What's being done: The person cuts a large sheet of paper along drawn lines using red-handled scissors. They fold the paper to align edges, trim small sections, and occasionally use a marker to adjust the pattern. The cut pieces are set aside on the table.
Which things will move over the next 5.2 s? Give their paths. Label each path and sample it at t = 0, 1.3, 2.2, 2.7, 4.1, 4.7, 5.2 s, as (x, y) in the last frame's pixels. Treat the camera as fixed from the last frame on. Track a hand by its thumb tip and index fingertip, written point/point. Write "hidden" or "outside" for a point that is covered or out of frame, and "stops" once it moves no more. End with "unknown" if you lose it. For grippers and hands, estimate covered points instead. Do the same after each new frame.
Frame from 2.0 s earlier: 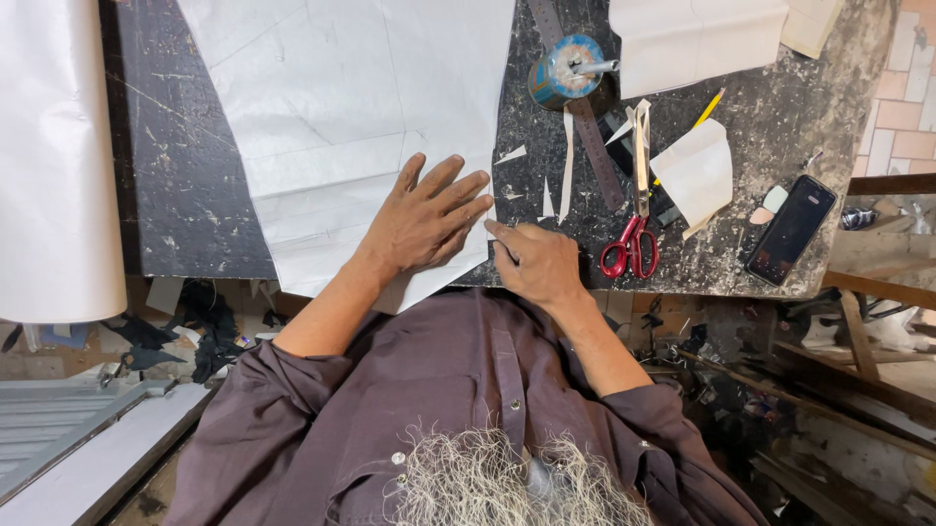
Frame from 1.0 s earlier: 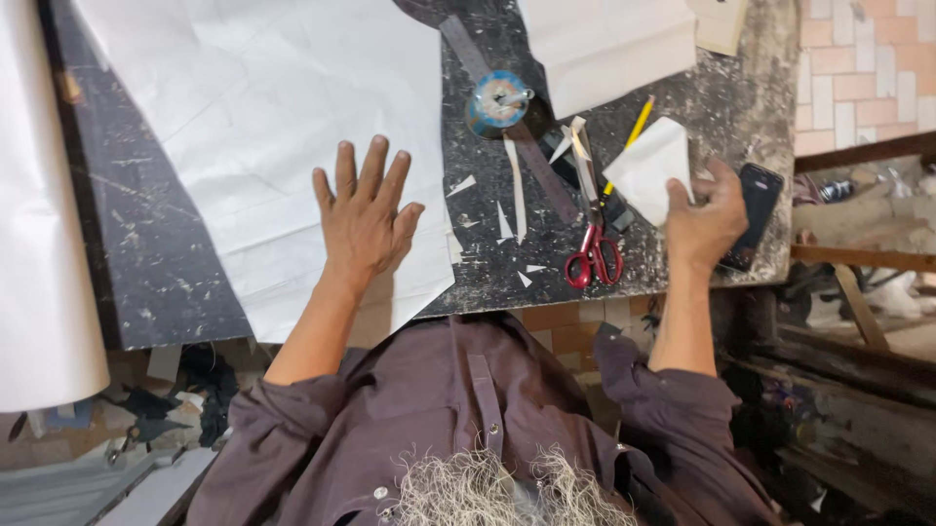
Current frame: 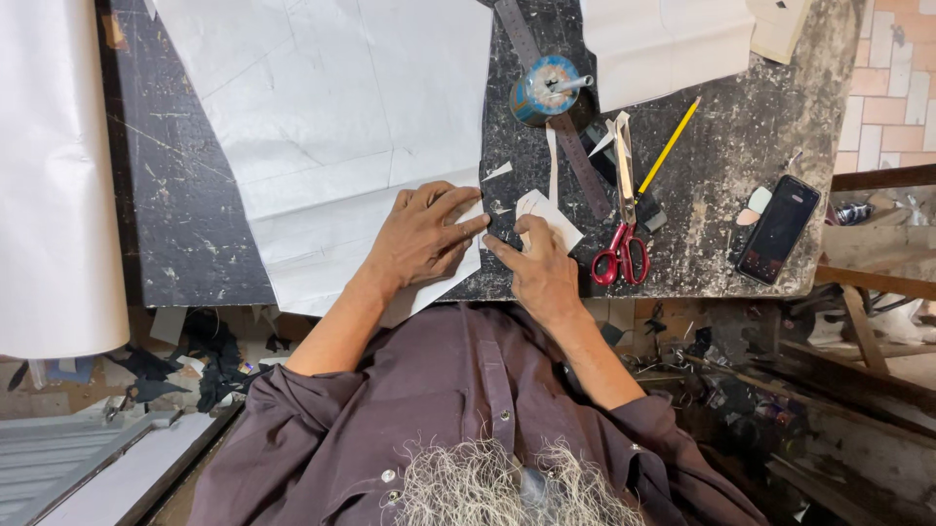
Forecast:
small cream paper piece: (546, 218) (534, 218) (193, 244) (233, 230) (240, 234) (234, 240) (235, 240)
silver-handled glue brush: (572, 83) (572, 83) (572, 83) (572, 83) (338, 223) (236, 220) (252, 218)
left hand: (465, 243)/(487, 219) (468, 213)/(470, 152) (222, 253)/(125, 224) (274, 263)/(197, 206) (261, 264)/(221, 232) (290, 298)/(202, 223) (290, 303)/(197, 224)
right hand: (526, 264)/(486, 241) (523, 267)/(497, 246) (410, 307)/(381, 291) (551, 137)/(568, 114) (357, 224)/(351, 213) (250, 232)/(242, 220) (260, 222)/(257, 211)

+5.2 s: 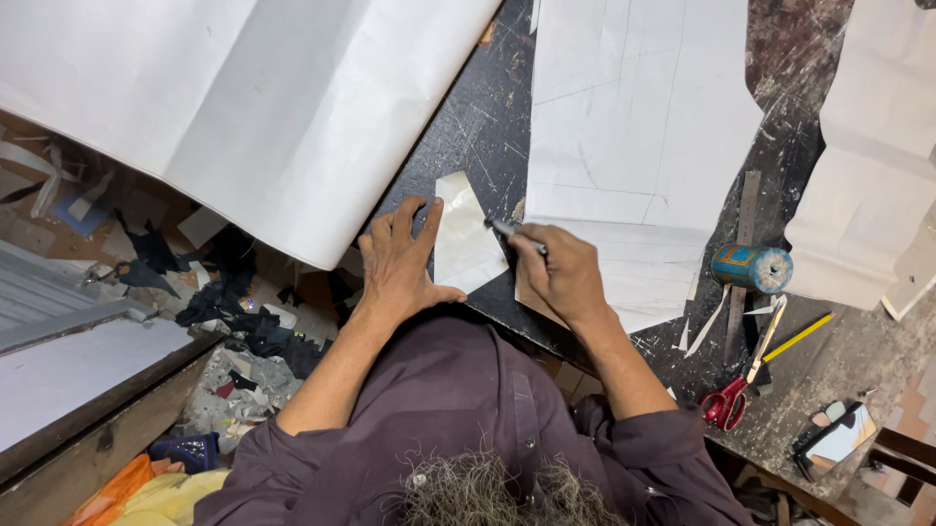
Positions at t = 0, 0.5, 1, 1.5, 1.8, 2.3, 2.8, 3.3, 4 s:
large white paper pattern: (636, 110) (636, 110) (636, 110) (643, 146) (636, 149) (636, 155) (633, 155) (640, 150) (640, 150)
small cream paper piece: (465, 237) (467, 240) (469, 247) (509, 259) (505, 284) (504, 285) (502, 287) (502, 283) (503, 278)
silver-handled glue brush: (516, 237) (589, 272) (563, 267) (575, 280) (566, 284) (563, 281) (560, 284) (564, 285) (804, 286)
left hand: (460, 307)/(436, 205) (451, 331)/(454, 248) (433, 304)/(447, 295) (473, 300)/(492, 298) (478, 301)/(502, 297) (492, 303)/(504, 298) (484, 305)/(499, 299) (512, 322)/(534, 265) (614, 311)/(627, 244)
right hand: (515, 241)/(516, 231) (557, 317)/(565, 301) (535, 310)/(543, 299) (544, 323)/(558, 330) (537, 324)/(549, 331) (534, 323)/(545, 322) (532, 323)/(540, 319) (533, 328)/(545, 322) (852, 276)/(828, 273)

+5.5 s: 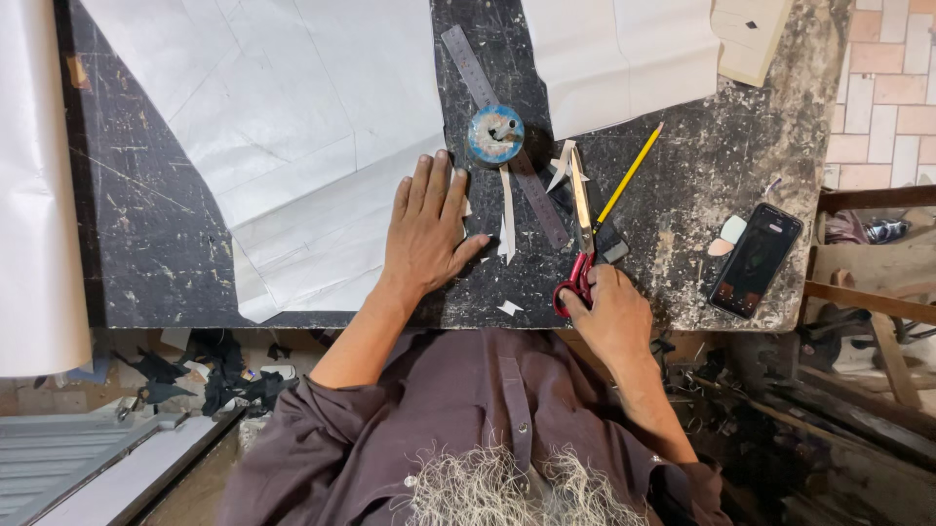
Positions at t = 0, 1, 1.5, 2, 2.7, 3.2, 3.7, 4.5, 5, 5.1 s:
large white paper pattern: (285, 95) (285, 95) (285, 95) (285, 95) (268, 50) (244, 38) (247, 59) stops
small cream paper piece: (250, 289) (250, 289) (250, 289) (250, 289) (235, 256) (183, 242) (180, 254) (181, 266) (173, 265) (171, 265)
tiny curled paper scrap: hidden hidden (158, 268) (54, 122) stops
left hand: (489, 234)/(460, 171) (317, 292)/(328, 276) (216, 274)/(141, 224) (182, 293)/(154, 279) (218, 151)/(156, 115) (175, 127)/(121, 102) (195, 183)/(144, 131) (213, 215)/(164, 159) (191, 204)/(163, 157) (189, 204)/(162, 158)
right hand: (565, 295)/(594, 283) (440, 297)/(444, 273) (492, 260)/(505, 242) (484, 249)/(492, 236) (464, 219)/(473, 192) (464, 226)/(471, 203) (462, 223)/(469, 203) (455, 216)/(467, 194) (407, 159)/(428, 130) (397, 173)/(422, 129)

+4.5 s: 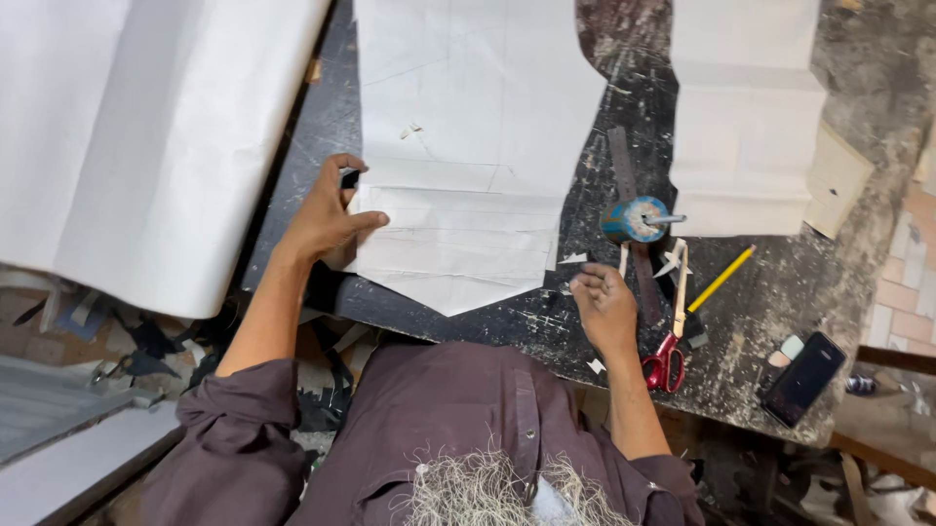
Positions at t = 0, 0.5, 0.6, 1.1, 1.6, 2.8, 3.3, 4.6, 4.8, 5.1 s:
large white paper pattern: (471, 110) (472, 111) (471, 111) (470, 117) (469, 109) (486, 125) (499, 142) (490, 175) stops
small cream paper piece: (341, 256) (338, 253) (338, 252) (335, 249) hidden (342, 255) (354, 273) (336, 276) stops
left hand: (387, 221)/(361, 164) (372, 207)/(355, 161) (371, 207)/(355, 162) (368, 231)/(369, 204) (426, 232)/(392, 165) (525, 257)/(529, 240) (525, 226)/(521, 221) (521, 306)/(522, 262) (519, 318)/(526, 262) (453, 379)/(496, 305)
right hand: (572, 279)/(583, 262) (561, 223)/(573, 203) (549, 231)/(570, 201) (537, 241)/(544, 215) (543, 247)/(548, 223) (541, 259)/(543, 245) (535, 262)/(549, 236) (603, 346)/(619, 337) (649, 356)/(679, 339) (644, 386)/(669, 378)

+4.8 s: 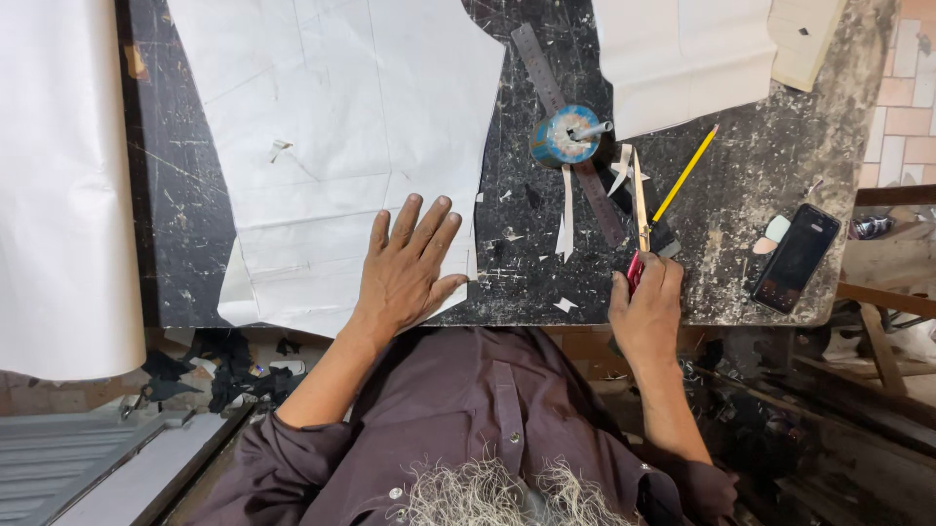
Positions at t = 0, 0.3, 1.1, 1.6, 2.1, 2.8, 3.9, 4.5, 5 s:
red-handled scissors: (643, 248) (641, 253) (472, 359) (463, 339) (464, 340) (465, 334) (532, 309) (497, 284) (497, 280)
left hand: (466, 276)/(455, 214) (415, 356)/(438, 269) (383, 344)/(427, 291) (387, 347)/(431, 293) (386, 350)/(432, 296) (384, 348)/(431, 297) (361, 242)/(327, 216) (353, 236)/(323, 213) (348, 234)/(321, 212)
right hand: (618, 275)/(646, 250) (622, 306)/(647, 290) (461, 398)/(462, 410) (445, 364)/(452, 372) (449, 369)/(452, 376) (455, 364)/(448, 383) (565, 286)/(579, 319) (521, 304)/(550, 295) (516, 301)/(550, 290)

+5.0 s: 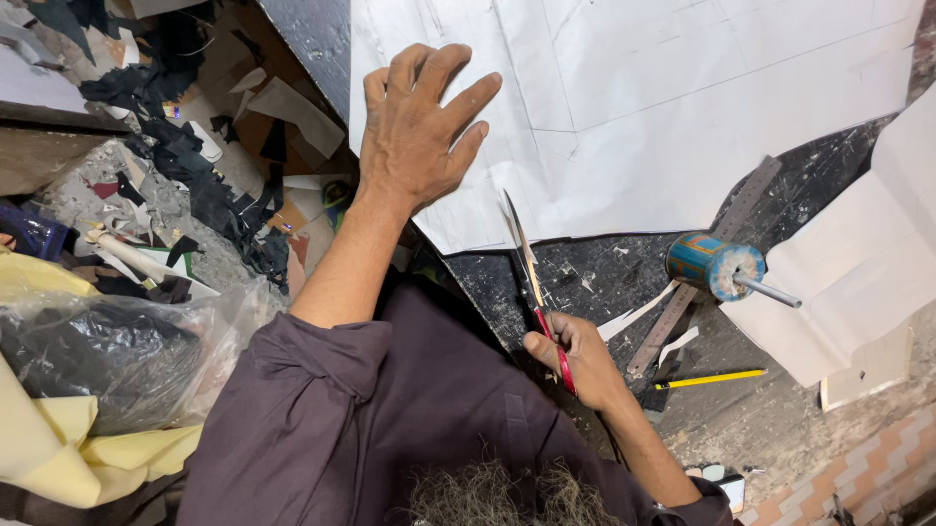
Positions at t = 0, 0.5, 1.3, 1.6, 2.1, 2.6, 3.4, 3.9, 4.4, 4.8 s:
large white paper pattern: (629, 80) (629, 80) (629, 80) (629, 80) (629, 80) (638, 69) outside (740, 85) (543, 31) (563, 31)
small cream paper piece: (335, 44) (335, 44) (335, 44) (335, 44) (335, 44) outside (617, 226) (817, 364) (647, 293) (537, 324)
red-handled scissors: (538, 304) (532, 303) (564, 371) (564, 393) (569, 345) (605, 328) (567, 335) (536, 354) (437, 358) (439, 411)
left hand: (482, 124)/(497, 81) (481, 127)/(496, 83) (488, 140)/(496, 64) (549, 373)/(581, 357) (462, 142)/(473, 96) (566, 14)/outside (566, 88)/(569, 128) (573, 375)/(620, 304) (456, 251)/(568, 224) (451, 136)/(494, 181)
right hand: (523, 334)/(545, 352) (520, 329)/(535, 355) (553, 409)/(572, 417) (614, 457)/(550, 432) (580, 370)/(538, 373) (590, 321)/(562, 328) (539, 332)/(520, 340) (507, 362)/(489, 371) (406, 357)/(387, 362) (406, 417)/(392, 419)

